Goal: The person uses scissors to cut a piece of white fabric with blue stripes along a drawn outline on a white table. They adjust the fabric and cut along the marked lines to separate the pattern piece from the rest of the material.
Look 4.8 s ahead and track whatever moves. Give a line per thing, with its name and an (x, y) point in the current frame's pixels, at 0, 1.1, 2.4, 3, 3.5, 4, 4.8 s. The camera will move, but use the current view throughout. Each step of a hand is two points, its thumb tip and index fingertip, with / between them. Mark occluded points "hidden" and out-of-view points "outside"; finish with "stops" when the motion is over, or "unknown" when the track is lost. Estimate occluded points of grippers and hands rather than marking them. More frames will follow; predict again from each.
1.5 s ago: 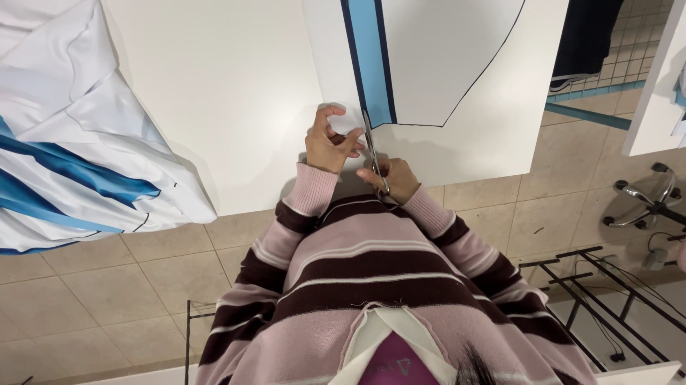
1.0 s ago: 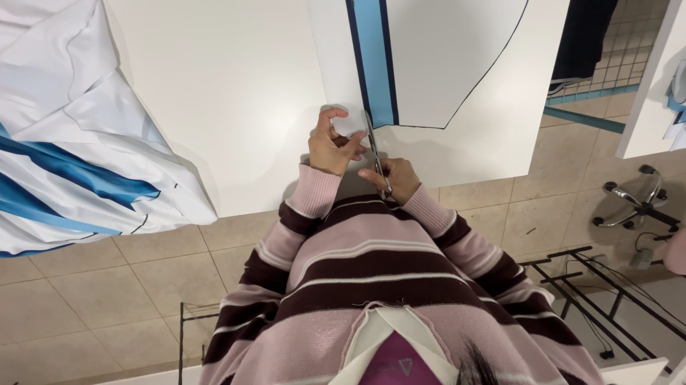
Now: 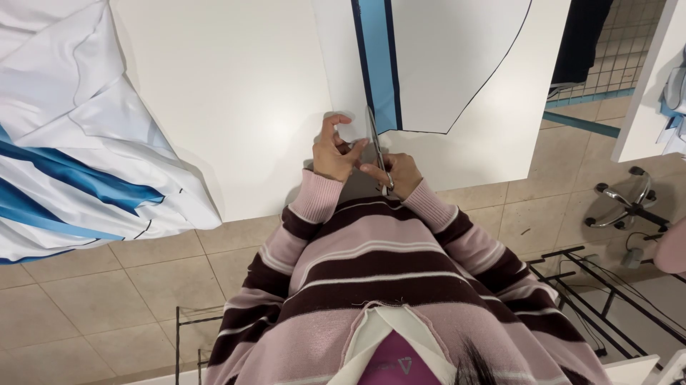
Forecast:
metal scissors: (377, 149) (378, 130) (378, 114) (378, 100) (378, 98) (378, 89) (464, 129)
white fabric piece with blue stripe and outline: (431, 35) (435, 31) (438, 27) (439, 26) (440, 24) (441, 23) (441, 28)
left hand: (364, 142)/(347, 121) (363, 144)/(349, 132) (363, 147)/(351, 142) (365, 147)/(352, 144) (367, 148)/(353, 144) (366, 149)/(353, 144) (352, 126)/(356, 88)
right hand: (363, 169)/(378, 177) (363, 149)/(376, 163) (362, 135)/(374, 147) (361, 119)/(371, 135) (360, 116)/(376, 134) (358, 109)/(375, 125) (447, 150)/(472, 113)

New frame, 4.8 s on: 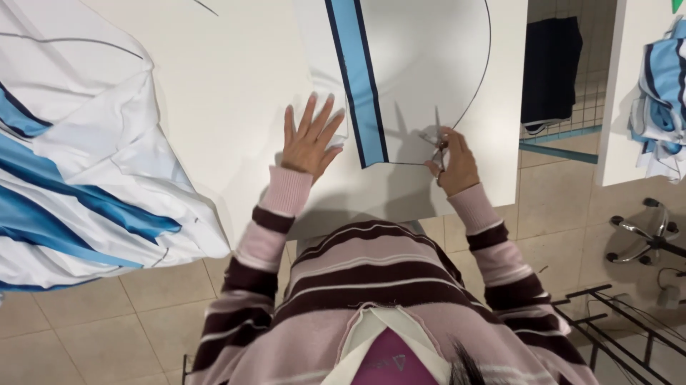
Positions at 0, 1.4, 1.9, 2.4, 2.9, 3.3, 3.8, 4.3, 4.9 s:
metal scissors: (439, 145) (364, 157) (363, 155) (362, 148) (366, 141) (365, 140) (361, 127) (361, 126) (360, 111)
white fabric piece with blue stripe and outline: (405, 62) (405, 98) (403, 96) (404, 94) (405, 92) stops
left hand: (337, 146)/(338, 113) (344, 166)/(348, 160) (343, 165)/(346, 159) (343, 164)/(344, 162) stops
right hand: (427, 165)/(444, 130) (352, 174)/(361, 182) (352, 173)/(365, 183) (351, 166)/(364, 178) (352, 159)/(366, 171) (353, 160)/(368, 171) (348, 145)/(367, 158) (348, 144)/(365, 156) (343, 129)/(364, 143)

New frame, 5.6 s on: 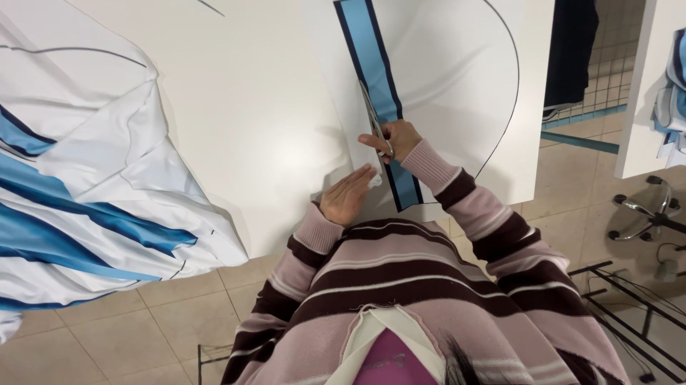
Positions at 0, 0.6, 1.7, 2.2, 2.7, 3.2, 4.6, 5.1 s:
metal scissors: (375, 119) (454, 174) (387, 205) (382, 183) (385, 184) (387, 186) (383, 179) (387, 177)
white fabric piece with blue stripe and outline: (430, 96) (429, 109) (426, 150) (420, 141) (422, 137) stops
left hand: (365, 183)/(366, 177) (352, 125)/(342, 87) (347, 184)/(349, 180) (349, 186)/(350, 182) (354, 196)/(360, 183) (358, 193)/(361, 183) stops
right hand: (359, 141)/(379, 149) (429, 198)/(460, 160) (385, 222)/(382, 215) (372, 198)/(378, 200) (376, 200)/(383, 204) (378, 196)/(382, 203) (376, 199)/(396, 203) (378, 196)/(389, 204)

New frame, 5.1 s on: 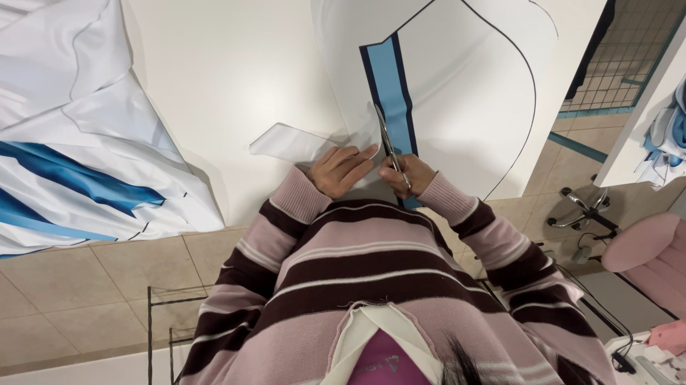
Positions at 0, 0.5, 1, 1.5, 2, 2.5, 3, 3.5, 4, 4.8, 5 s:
metal scissors: (391, 150) (388, 143) (389, 141) (387, 131) (391, 130) (388, 122) (388, 116) (387, 109) (386, 101) stops
left hand: (362, 164)/(366, 158) (362, 163)/(370, 155) (361, 164)/(370, 155) (361, 166)/(368, 157) (360, 171)/(364, 163) (362, 175)/(364, 169) (362, 177)/(364, 170) (361, 177)/(365, 169) (359, 178)/(366, 170) (359, 177)/(365, 169) (342, 166)/(350, 162)
right hand: (380, 170)/(388, 179) (375, 161)/(384, 174) (376, 158)/(387, 172) (372, 150)/(387, 164) (377, 151)/(390, 165) (373, 143)/(388, 157) (371, 136)/(393, 153) (370, 131)/(392, 146) (366, 122)/(394, 140) (367, 115)/(388, 134) (370, 124)/(389, 141)

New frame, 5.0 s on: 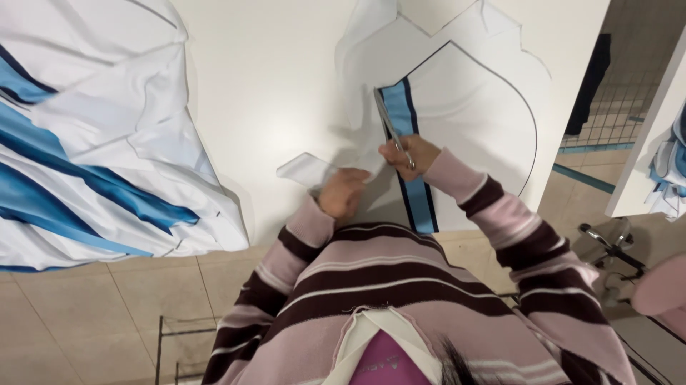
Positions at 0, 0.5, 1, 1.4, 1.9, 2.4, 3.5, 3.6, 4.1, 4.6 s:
metal scissors: (394, 130) (492, 193) (471, 126) (486, 137) (535, 137) (398, 208) (369, 188) stops
white fabric piece with blue stripe and outline: (453, 141) (467, 150) (431, 115) (442, 106) (461, 112) (461, 104) (444, 95) stops
left hand: (356, 190)/(364, 185) (415, 68)/(441, 35) (347, 115)/(331, 76) (346, 153)/(339, 119) (359, 173)/(345, 139) (346, 195)/(354, 173) (350, 183)/(350, 158) stops
right hand: (381, 151)/(399, 166) (469, 200)/(489, 194) (456, 141)/(482, 122) (467, 151)/(494, 138) (505, 150)/(538, 138) (387, 227)/(393, 212) (348, 199)/(357, 207) stops

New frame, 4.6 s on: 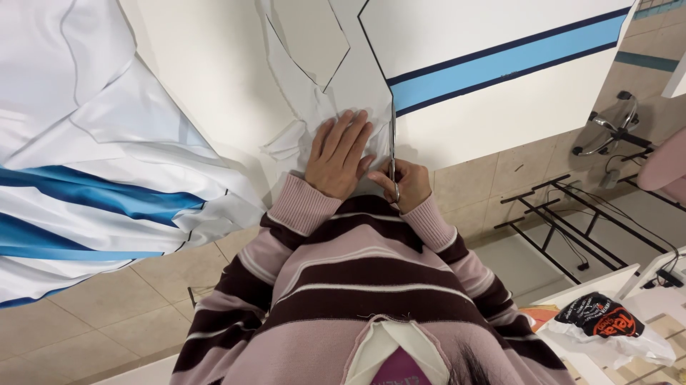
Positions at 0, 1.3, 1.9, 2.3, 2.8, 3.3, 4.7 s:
metal scissors: (393, 155) (399, 150) (409, 140) (419, 132) (425, 130) (426, 125) (418, 109)
white fabric piece with blue stripe and outline: (485, 18) (492, 21) (508, 17) (521, 10) (519, 11) (524, 8) (519, 3)
left hand: (368, 154)/(366, 123) (371, 157)/(369, 125) (380, 158)/(382, 126) (386, 160)/(386, 126) stops
right hand: (370, 174)/(381, 181) (378, 169)/(386, 175) (398, 163)/(404, 171) (407, 161)/(417, 161) (412, 162)/(430, 159) (414, 155)/(427, 154) (406, 139)/(418, 141)

